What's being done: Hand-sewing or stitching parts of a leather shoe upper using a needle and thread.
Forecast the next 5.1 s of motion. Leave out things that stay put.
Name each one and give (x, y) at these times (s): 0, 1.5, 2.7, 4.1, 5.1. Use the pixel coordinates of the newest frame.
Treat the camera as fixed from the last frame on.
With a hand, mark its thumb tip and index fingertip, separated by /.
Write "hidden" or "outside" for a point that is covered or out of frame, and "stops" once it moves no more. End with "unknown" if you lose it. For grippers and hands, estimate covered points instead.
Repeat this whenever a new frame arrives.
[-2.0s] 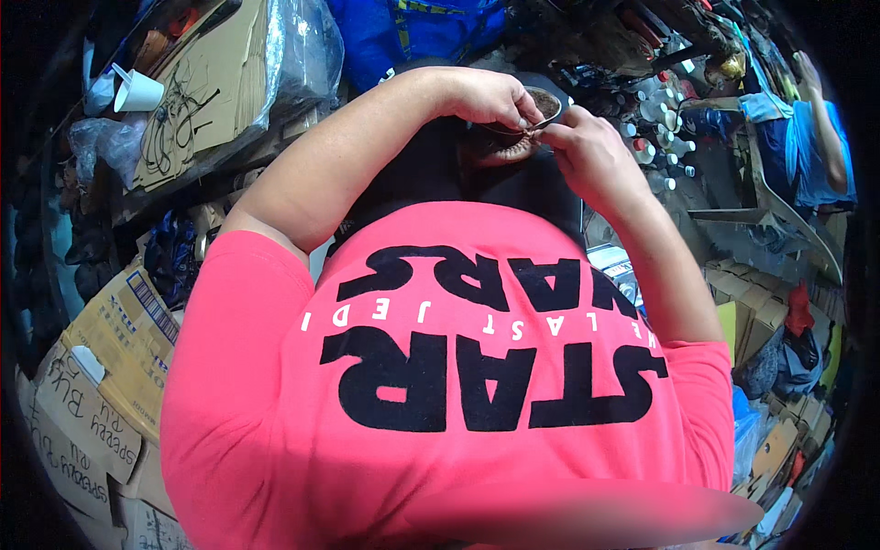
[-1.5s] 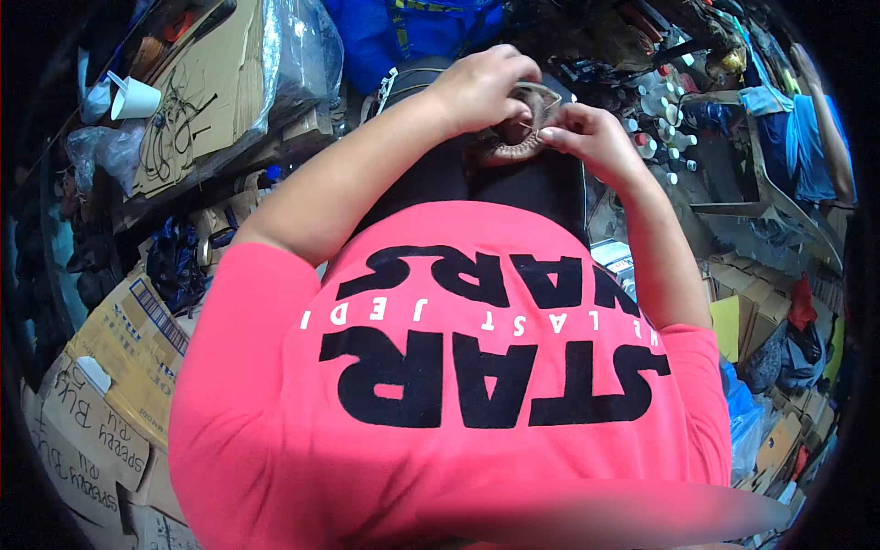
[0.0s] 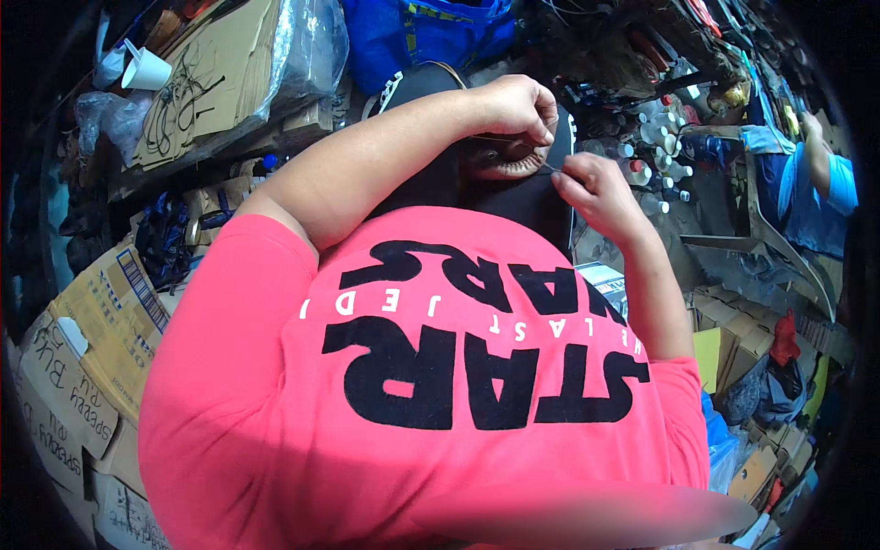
tan sewing thread with needles: (545, 165) (538, 139) (524, 141) (529, 144) (533, 143)
left hand: (546, 142)/(545, 132) (521, 133)/(545, 139) (480, 104)/(513, 102) (494, 133)/(509, 131) (512, 137)/(524, 134)
right hand: (558, 179)/(574, 185) (569, 158)/(555, 143) (550, 160)/(543, 144) (570, 155)/(546, 142) (562, 157)/(543, 140)

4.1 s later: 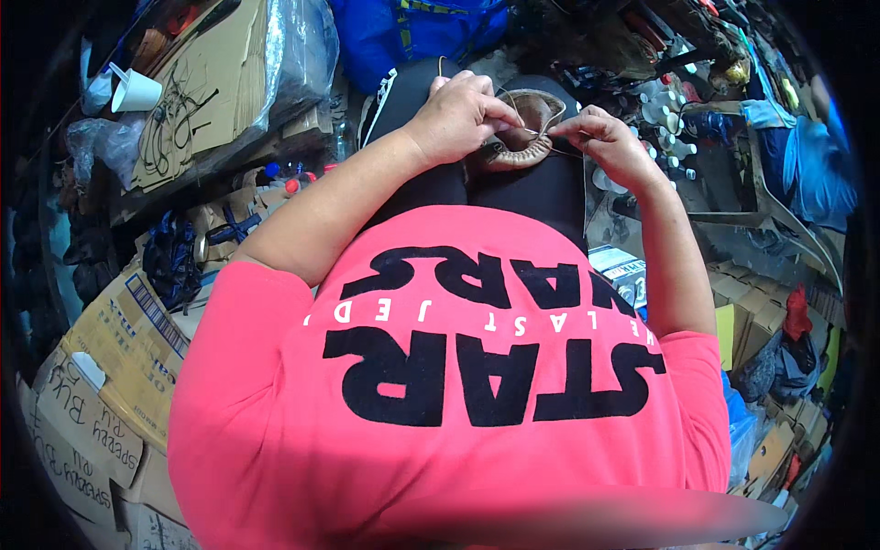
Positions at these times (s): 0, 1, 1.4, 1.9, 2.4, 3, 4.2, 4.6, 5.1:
tan sewing thread with needles: (538, 135) (541, 134) (539, 131) (540, 132) (562, 128) (533, 122) (526, 126) (550, 126) (546, 130)
left hand: (501, 126)/(516, 123) (520, 130)/(531, 126) (516, 134)/(526, 119) (506, 129)/(500, 123) (515, 129)/(517, 124) (474, 83)/(467, 91) (425, 116)/(420, 117) (530, 130)/(532, 107) (535, 128)/(537, 123)
right hand: (578, 144)/(554, 132) (571, 146)/(551, 130) (559, 143)/(549, 127) (559, 134)/(566, 136) (598, 114)/(601, 107) (599, 82)/(588, 85) (613, 146)/(609, 159) (579, 131)/(572, 120) (558, 140)/(557, 132)

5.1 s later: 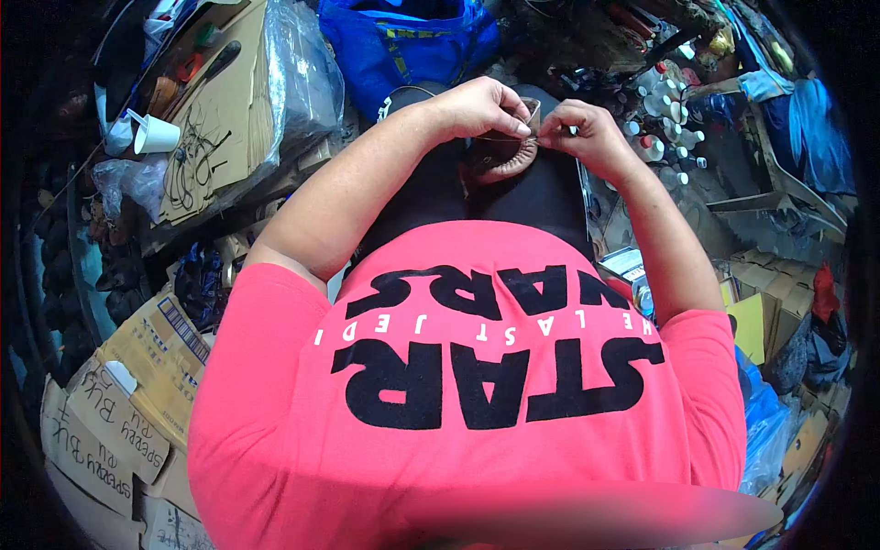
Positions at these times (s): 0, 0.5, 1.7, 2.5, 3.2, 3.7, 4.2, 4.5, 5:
tan sewing thread with needles: (535, 136) (528, 142) (520, 133) (555, 156) (545, 167) (542, 148) (536, 142) (535, 142) (521, 142)
left hand: (523, 136)/(526, 131) (514, 145)/(533, 140) (436, 50)/(426, 91) (500, 183)/(504, 162) (545, 140)/(537, 129) (521, 138)/(539, 135) (525, 135)/(540, 135) (523, 141)/(540, 137) (475, 121)/(502, 108)
right hand: (548, 144)/(545, 136) (557, 155)/(541, 150) (613, 94)/(608, 127) (537, 129)/(552, 131) (560, 172)/(575, 185) (570, 162)/(558, 151) (560, 154)/(546, 143) (559, 152)/(543, 143) (553, 162)/(539, 145)

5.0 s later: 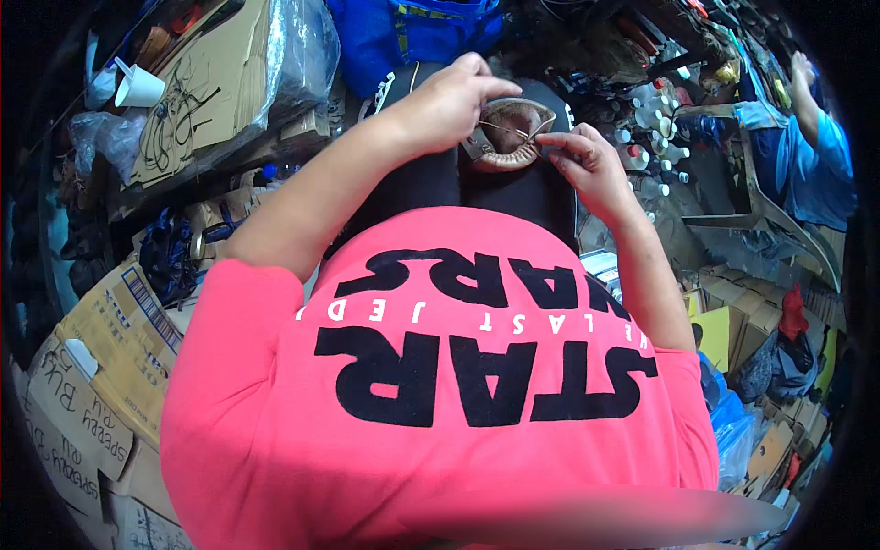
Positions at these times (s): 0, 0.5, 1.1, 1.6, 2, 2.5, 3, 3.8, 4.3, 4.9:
tan sewing thread with needles: (524, 135) (529, 138) (530, 139) (531, 138) (532, 137) (527, 139) (543, 139) (518, 128) (513, 128) (525, 135)
left hand: (481, 107)/(511, 98) (496, 128)/(513, 124) (493, 128)/(509, 125) (497, 130)/(513, 127) (506, 134)/(523, 133) (518, 138)/(520, 131) (506, 130)/(505, 126) (413, 111)/(412, 109) (358, 103)/(360, 94) (434, 98)/(451, 63)
right hand: (553, 159)/(541, 140) (556, 152)/(541, 140) (561, 147)/(542, 136) (564, 152)/(543, 137) (556, 154)/(540, 136) (538, 142)/(538, 138) (565, 154)/(569, 153) (595, 136)/(592, 137) (603, 163)/(598, 155) (615, 169)/(605, 147)

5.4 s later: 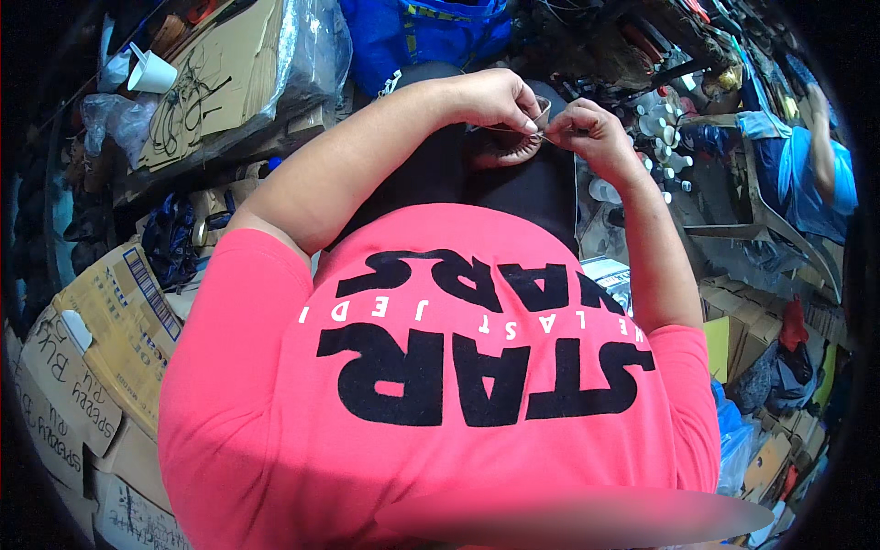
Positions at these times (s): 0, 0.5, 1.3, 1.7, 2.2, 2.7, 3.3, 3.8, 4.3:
tan sewing thread with needles: (540, 135) (533, 135) (525, 131) (531, 132) (552, 143) (561, 147) (540, 133) (541, 131) (531, 128)
left hand: (527, 133)/(529, 127) (521, 137)/(537, 133) (460, 94)/(443, 96) (457, 35)/(437, 70) (527, 114)/(520, 94) (540, 121)/(538, 117) (530, 125)/(545, 124) (534, 127)/(547, 124) (487, 96)/(522, 87)
right hand: (556, 139)/(551, 130) (562, 150)/(549, 145) (562, 126)/(565, 128) (621, 126)/(616, 156) (570, 140)/(579, 140) (594, 161)/(591, 157) (565, 150)/(555, 134) (564, 141)/(549, 131) (551, 150)/(544, 136)

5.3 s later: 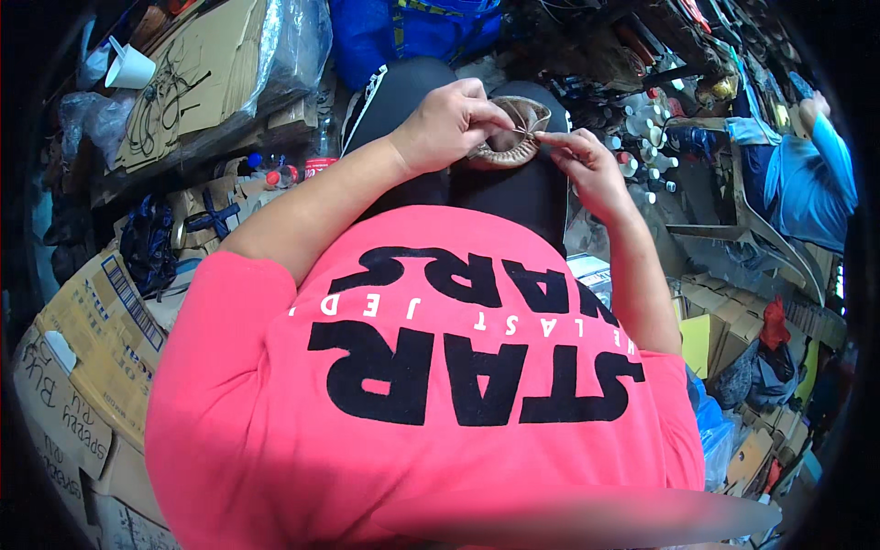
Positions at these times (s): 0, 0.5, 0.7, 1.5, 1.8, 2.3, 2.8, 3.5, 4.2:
tan sewing thread with needles: (527, 133) (525, 133) (526, 133) (525, 131) (527, 136) (547, 133) (531, 111) (505, 126) (522, 132)
left hand: (484, 121)/(503, 116) (489, 122)/(510, 121) (491, 123)/(510, 123) (507, 134)/(514, 125) (509, 129)/(505, 122) (513, 126)/(513, 121) (506, 128)/(508, 124) (451, 136)/(443, 133) (448, 100)/(465, 63)
right hand: (553, 155)/(541, 137) (560, 145)/(540, 133) (557, 146)/(538, 133) (543, 143)/(536, 131) (539, 137)/(546, 136) (581, 133)/(584, 134) (546, 139)/(546, 136) (549, 136)/(542, 136) (597, 170)/(589, 149)

